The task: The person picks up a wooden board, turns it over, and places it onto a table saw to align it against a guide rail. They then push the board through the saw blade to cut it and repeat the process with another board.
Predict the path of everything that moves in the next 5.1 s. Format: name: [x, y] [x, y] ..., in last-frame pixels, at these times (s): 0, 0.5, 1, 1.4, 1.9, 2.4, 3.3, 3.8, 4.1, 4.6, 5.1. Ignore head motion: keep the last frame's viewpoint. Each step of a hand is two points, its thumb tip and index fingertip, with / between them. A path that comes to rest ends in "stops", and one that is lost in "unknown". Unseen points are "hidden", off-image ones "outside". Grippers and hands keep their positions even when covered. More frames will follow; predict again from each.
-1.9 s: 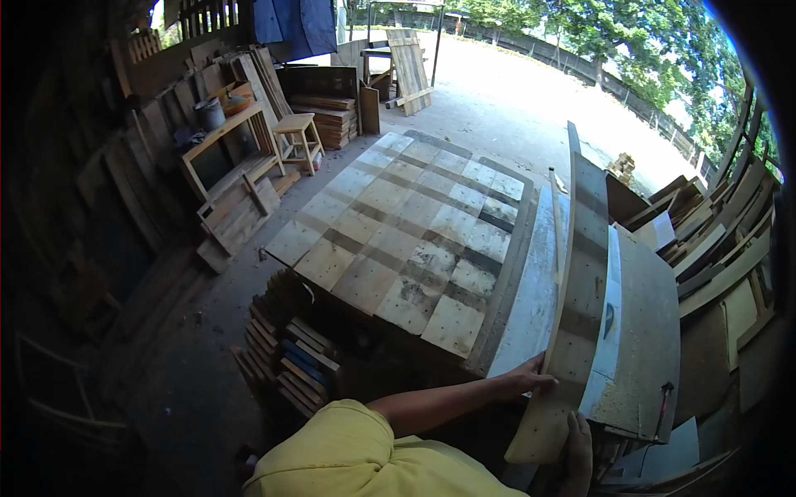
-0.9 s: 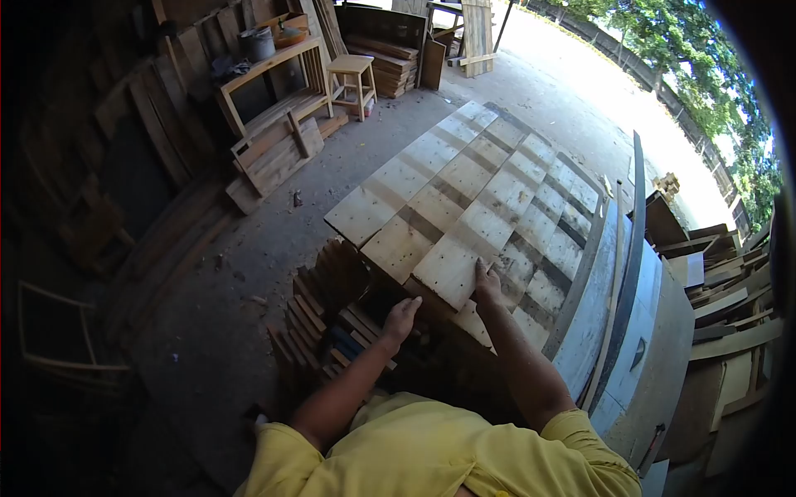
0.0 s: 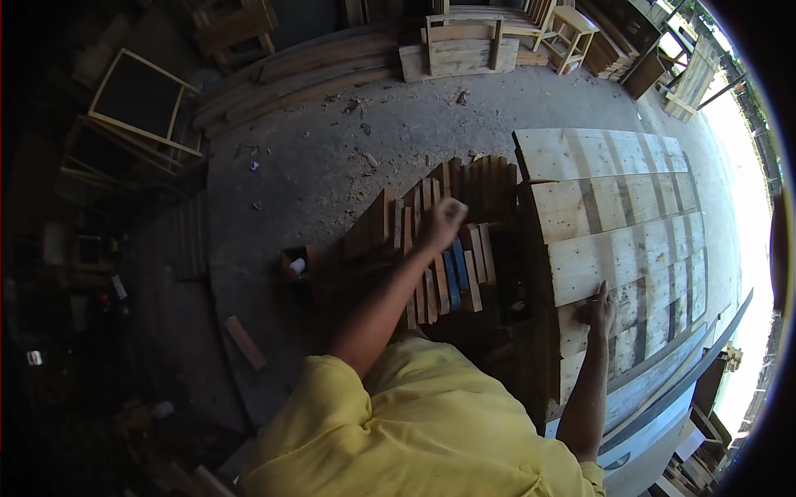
pallet board with nail holes: [437, 193] [437, 193] [437, 193] [437, 193] [381, 220] [429, 173] [654, 348] [638, 383] [622, 381] [619, 400] outside
bunch of wooden planks: [398, 224] [402, 217] [342, 228] [293, 229] [294, 230] [331, 217] [429, 222] stops
left hand: [465, 208]/[461, 207] [431, 203]/[400, 186] [360, 209]/[332, 192] [292, 214]/[274, 207] [296, 211]/[277, 205] [344, 210]/[322, 202] [605, 406]/[613, 390] [587, 433]/[591, 408] [544, 411]/[545, 374] [535, 417]/[534, 415] [639, 441]/[637, 458]
right hand: [605, 282]/[592, 298] [604, 290]/[592, 307] [612, 288]/[597, 298] [446, 219]/[453, 212] [407, 214]/[427, 197] [518, 142]/[518, 143] [582, 466]/[585, 450] [529, 463]/[545, 463] [523, 459]/[529, 449] [516, 472]/[519, 451] outside

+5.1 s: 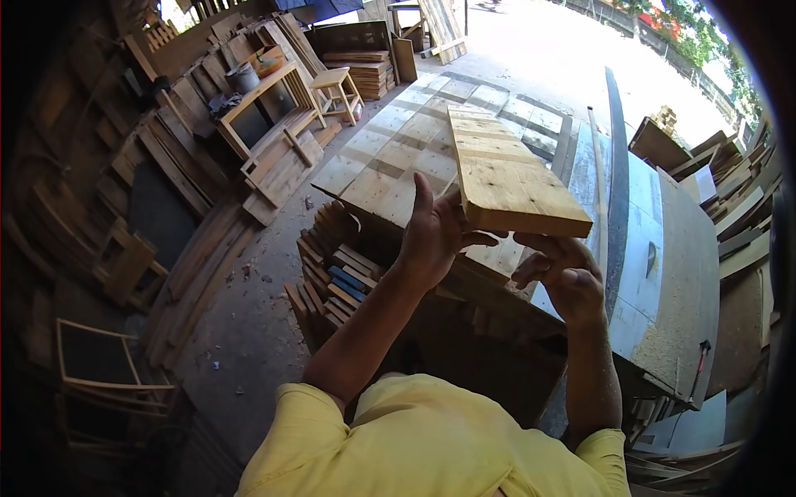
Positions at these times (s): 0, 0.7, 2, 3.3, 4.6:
pallet board with nail holes: [500, 162] [499, 160] [532, 210] [604, 407] [633, 331]
left hand: [415, 173]/[488, 185] [410, 162]/[488, 177] [539, 336]/[522, 320] [579, 425]/[591, 406] [615, 346]/[618, 323]
right hand: [567, 274]/[536, 219] [561, 268]/[531, 210] [530, 282]/[542, 279] [569, 481]/[562, 489] [615, 398]/[606, 412]

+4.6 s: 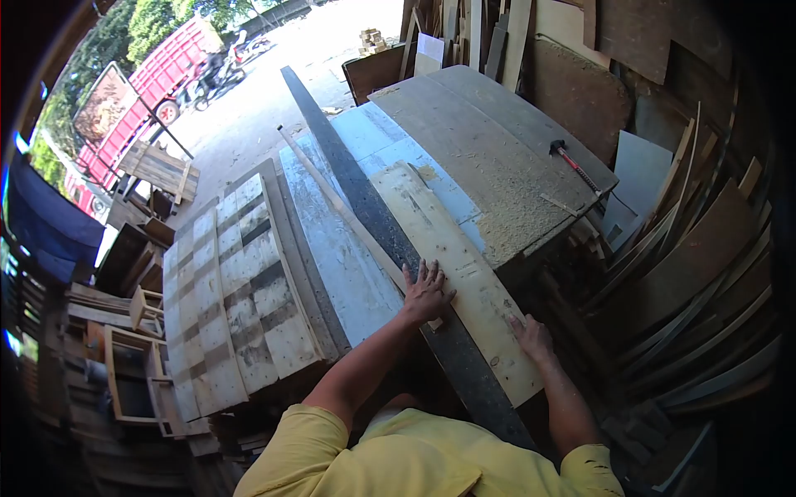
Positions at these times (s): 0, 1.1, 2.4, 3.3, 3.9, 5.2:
pallet board with nail holes: [450, 267] [426, 221] [385, 165] [369, 148] [357, 128] [333, 137]
right hand: [512, 318]/[525, 325] [518, 315]/[521, 312] [432, 257]/[436, 262] [395, 215]/[405, 220] [371, 182]/[380, 188] [400, 198]/[405, 200]

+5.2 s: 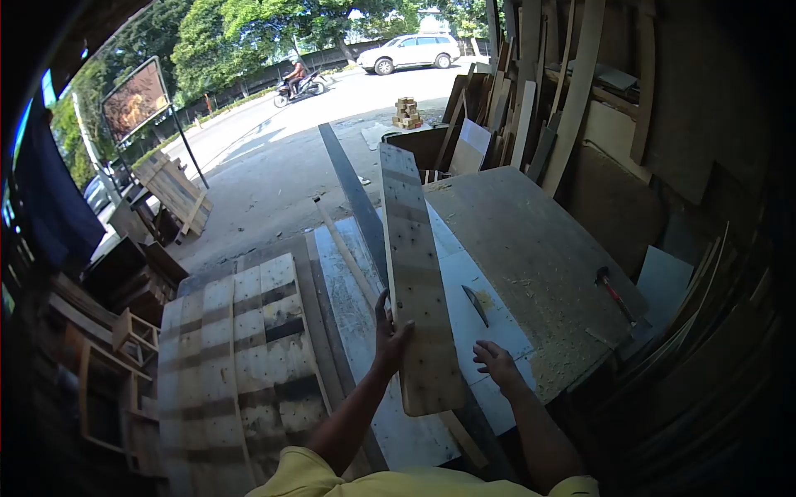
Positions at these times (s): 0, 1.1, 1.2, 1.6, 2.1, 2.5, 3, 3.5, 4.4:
pallet board with nail holes: [415, 267] [594, 411] [591, 427] [553, 464] [536, 453] [525, 438] [528, 440] [530, 440] [516, 427]
long thin wooden strip: [361, 283] [468, 394] [485, 413] [525, 480] [472, 367] stops
left hand: [413, 323]/[386, 292] [476, 403]/[466, 398] [491, 427]/[480, 422] outside [493, 414]/[484, 392] unknown
right hand: [477, 347]/[476, 344] [610, 478]/[606, 475] [613, 487]/[607, 484] outside outside/[584, 495] [570, 486]/[577, 485] [570, 484]/[576, 483] [570, 487]/[578, 488] [563, 472]/[570, 474]

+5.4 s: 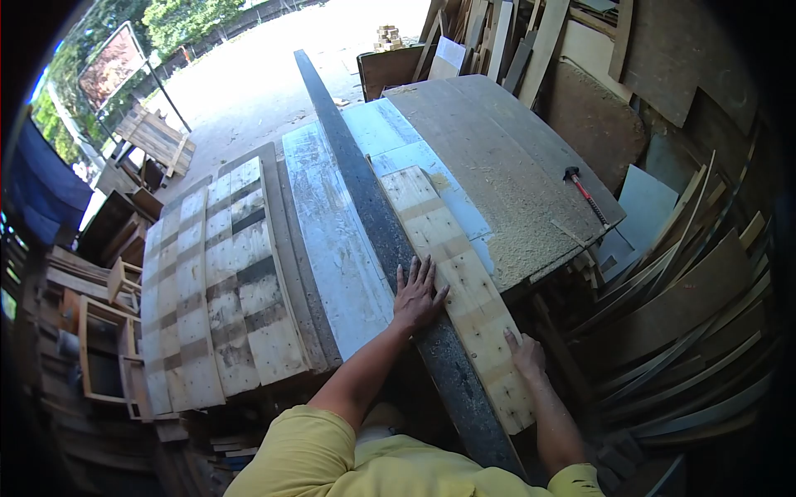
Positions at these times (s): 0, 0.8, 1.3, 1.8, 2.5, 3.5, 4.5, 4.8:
pallet board with nail holes: [456, 276] [440, 251] [442, 245] [440, 241] [431, 222] [416, 203] [404, 184] [402, 182]
right hand: [507, 332]/[521, 341] [488, 298]/[504, 311] [526, 341]/[541, 348] [532, 368]/[534, 361] [521, 345]/[523, 341] [502, 310]/[505, 308] [483, 277]/[486, 274] [477, 265]/[480, 263]

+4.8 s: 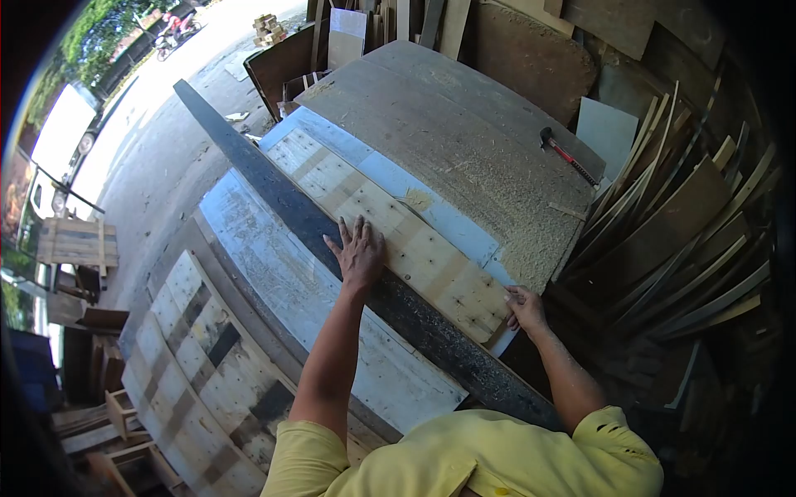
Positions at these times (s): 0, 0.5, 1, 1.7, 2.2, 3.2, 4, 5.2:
pallet board with nail holes: [379, 224] [367, 212] [370, 210] [351, 200] [342, 191] [318, 172] [284, 143] [388, 314]
right hand: [506, 297]/[505, 290] [487, 281]/[487, 274] [473, 313]/[472, 313] [448, 303]/[448, 297] [429, 288]/[433, 281] [392, 258]/[393, 252] [349, 178]/[347, 188] [511, 432]/[518, 405]

